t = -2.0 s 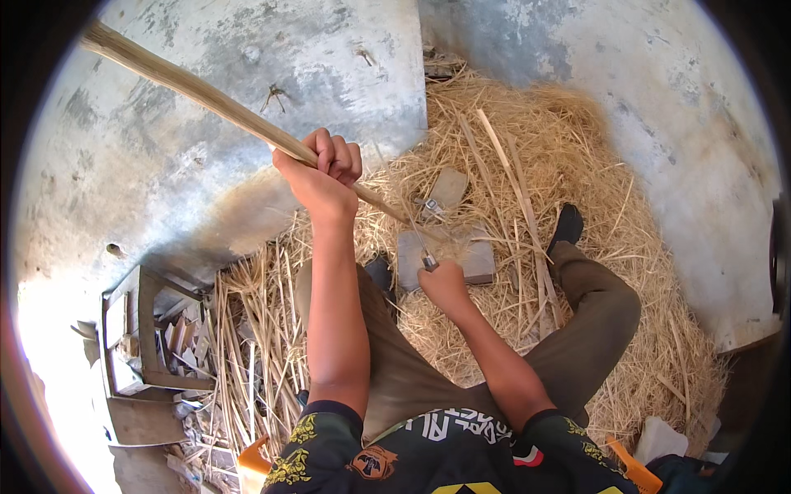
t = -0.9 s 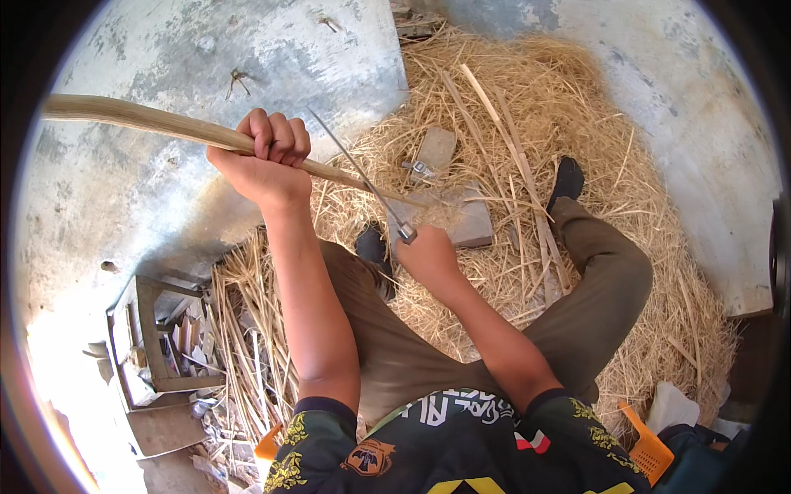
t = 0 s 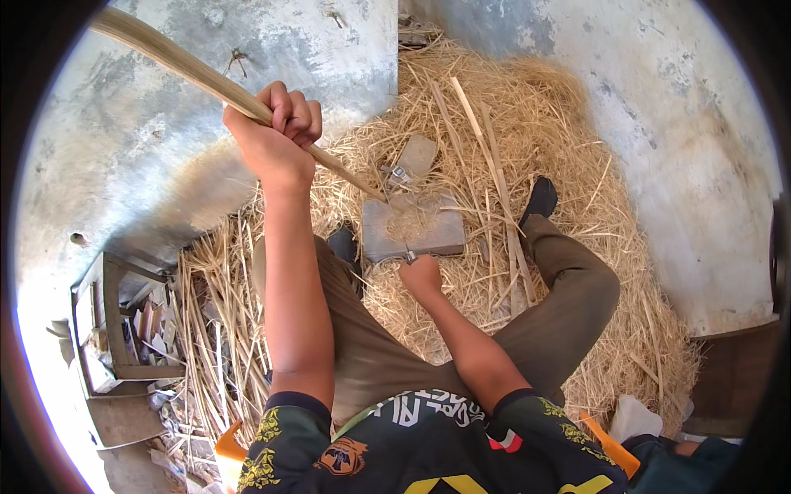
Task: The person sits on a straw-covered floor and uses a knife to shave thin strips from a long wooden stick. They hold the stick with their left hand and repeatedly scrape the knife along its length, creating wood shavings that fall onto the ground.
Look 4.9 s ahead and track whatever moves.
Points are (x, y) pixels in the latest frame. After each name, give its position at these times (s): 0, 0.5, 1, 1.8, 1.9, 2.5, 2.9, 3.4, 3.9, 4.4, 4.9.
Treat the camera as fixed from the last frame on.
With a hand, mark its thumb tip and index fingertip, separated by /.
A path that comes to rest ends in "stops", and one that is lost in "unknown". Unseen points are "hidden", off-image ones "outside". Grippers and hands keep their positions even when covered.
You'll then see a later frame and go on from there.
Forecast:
long bamboo stick: (257, 110) (252, 110) (252, 107) (252, 103) (253, 105) (258, 105) (264, 96) (259, 101) stops
long knife with wooden handle: (403, 235) (405, 237) (401, 240) (399, 212) (383, 174) (406, 180) (411, 228) (423, 203) (410, 229) (418, 225) (421, 195)
right hand: (405, 264)/(411, 270) (405, 264)/(416, 271) (398, 265)/(403, 268) (403, 256)/(409, 260) (395, 237)/(400, 243) (408, 240)/(413, 250) (410, 277)/(413, 283) (414, 251)/(421, 262) (409, 277)/(413, 285) (413, 265)/(420, 272) (414, 249)/(421, 259)

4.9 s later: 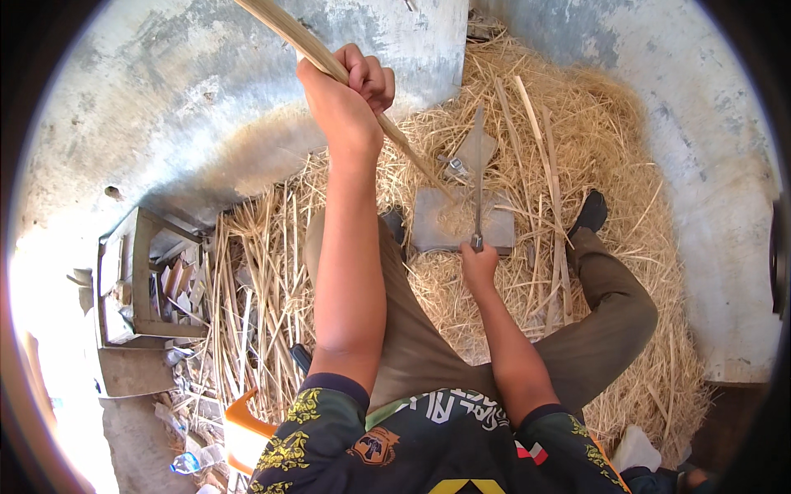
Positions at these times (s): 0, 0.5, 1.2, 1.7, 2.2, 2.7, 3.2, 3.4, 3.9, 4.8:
long bamboo stick: (335, 69) (350, 67) (324, 66) (327, 62) (325, 68) (313, 70) (321, 72) (336, 63) (347, 55) (323, 49)
long knife with wooden handle: (478, 191) (470, 215) (476, 179) (463, 219) (468, 231) (480, 219) (494, 218) (493, 219) (475, 198) (500, 174)
left hand: (310, 49)/(347, 86) (316, 44)/(360, 87) (300, 49)/(336, 83) (305, 47)/(341, 79) (306, 51)/(340, 84) (284, 56)/(327, 84) (297, 64)/(337, 85) (302, 48)/(348, 75) (323, 41)/(357, 74) (287, 48)/(337, 69)
right hand: (464, 244)/(469, 256) (466, 258)/(468, 267) (465, 233)/(468, 242) (455, 257)/(459, 267) (462, 276)/(464, 285) (464, 253)/(466, 262) (472, 256)/(476, 264) (473, 259)/(476, 266) (465, 250)/(470, 261) (470, 233)/(472, 250)

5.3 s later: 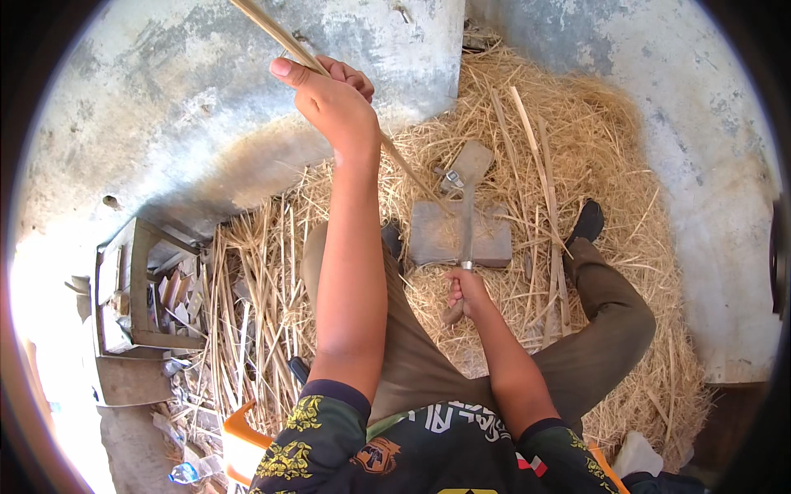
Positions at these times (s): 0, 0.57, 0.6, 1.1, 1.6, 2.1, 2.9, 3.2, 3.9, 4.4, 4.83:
long bamboo stick: (314, 64) (309, 62) (305, 64) (325, 63) (315, 66) (310, 64) (304, 66) (301, 62) (296, 64) (291, 64) (296, 58)
long knife with wooden handle: (467, 232) (460, 240) (462, 237) (459, 238) (485, 226) (494, 211) (484, 215) (462, 254) (479, 241) (485, 203) (464, 244)
left hand: (264, 72)/(332, 83) (264, 73)/(331, 83) (261, 75)/(328, 84) (269, 57)/(338, 82) (259, 68)/(329, 84) (257, 69)/(323, 83) (257, 71)/(320, 87) stops
right hand: (450, 272)/(458, 279) (453, 283)/(456, 293) (453, 282)/(455, 292) (455, 286)/(459, 294) (463, 269)/(466, 280) (465, 259)/(467, 272) (461, 263)/(467, 272) (459, 282)/(464, 295) (465, 271)/(468, 280) (469, 257)/(473, 271) (455, 285)/(458, 296)

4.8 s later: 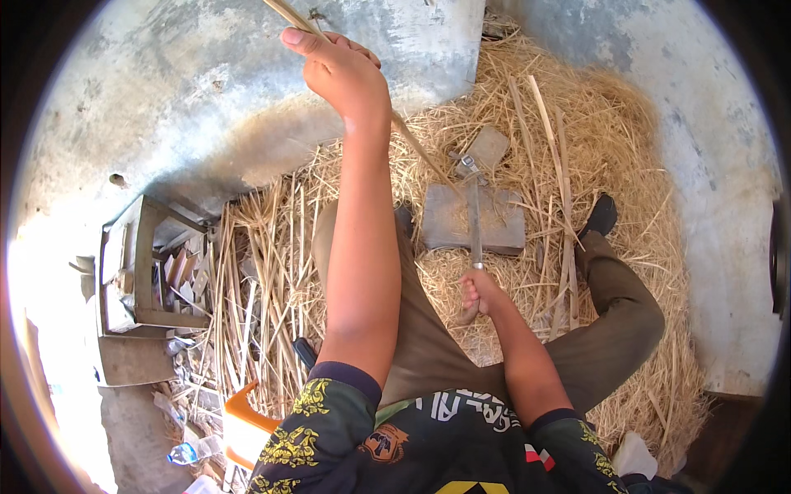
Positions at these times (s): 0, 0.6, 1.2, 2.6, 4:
long bamboo stick: (315, 32) (309, 33) (342, 37) (312, 35) (293, 51)
left hand: (277, 46)/(338, 64) (276, 46)/(342, 68) (297, 20)/(351, 53) (281, 45)/(335, 66) (265, 63)/(329, 82)

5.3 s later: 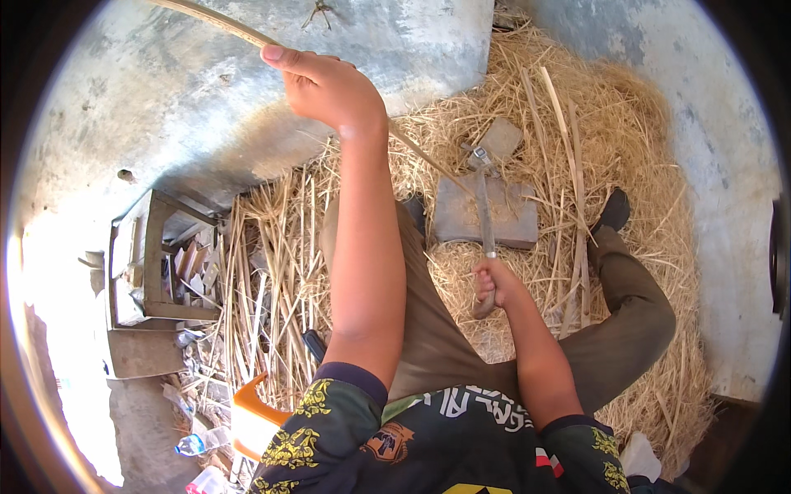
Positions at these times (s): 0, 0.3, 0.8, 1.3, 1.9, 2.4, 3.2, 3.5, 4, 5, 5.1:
long bamboo stick: (288, 51) (289, 56) (281, 56) (287, 52) (318, 47) (315, 44) (301, 55) (300, 52) (288, 58) stops
long knife with wooden handle: (486, 220) (510, 193) (494, 217) (483, 233) (480, 231) (482, 242) (480, 231) (495, 202) (503, 202) (484, 232) (478, 225)
left hand: (265, 60)/(324, 80) (259, 61)/(316, 77) (254, 65)/(315, 82) (257, 58)/(320, 76) (266, 38)/(329, 57) (262, 46)/(327, 56) (247, 57)/(311, 63) (248, 57)/(312, 60) (242, 65)/(299, 66) (245, 68)/(297, 75) (245, 71)/(297, 79)
right hand: (476, 267)/(479, 271) (493, 253)/(498, 268) (477, 265)/(486, 270) (476, 284)/(478, 289) (474, 279)/(476, 288) (480, 280)/(483, 288) (468, 279)/(472, 287) (478, 254)/(482, 270) (479, 253)/(481, 268) (474, 260)/(478, 272) (475, 270)/(478, 281)

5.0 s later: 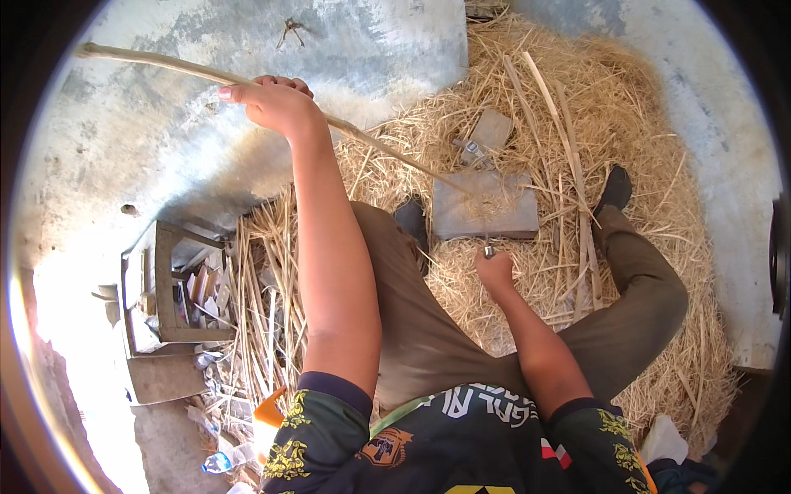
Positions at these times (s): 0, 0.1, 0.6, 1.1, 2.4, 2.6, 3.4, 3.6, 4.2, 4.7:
long bamboo stick: (253, 85) (256, 88) (254, 85) (255, 82) (288, 65) (296, 61) (293, 69) (283, 75) (295, 64) (288, 65)
long knife with wooden handle: (484, 226) (478, 219) (483, 230) (495, 211) (485, 191) (482, 193) (467, 195) (430, 167) (443, 167) (479, 210)
left hand: (219, 101)/(269, 99) (219, 104)/(270, 103) (219, 99)/(273, 101) (222, 97)/(277, 100) (219, 65)/(298, 79) (223, 64)/(304, 77) (220, 75)/(304, 86) (212, 84)/(295, 92) (220, 70)/(304, 81) (220, 72)/(300, 82)
right hand: (477, 256)/(483, 267) (480, 265)/(484, 276) (486, 261)/(492, 268) (484, 252)/(487, 261) (485, 239)/(491, 246) (480, 240)/(484, 246) (473, 240)/(482, 244) (458, 225)/(466, 227) (460, 227)/(467, 232) (476, 255)/(479, 264)

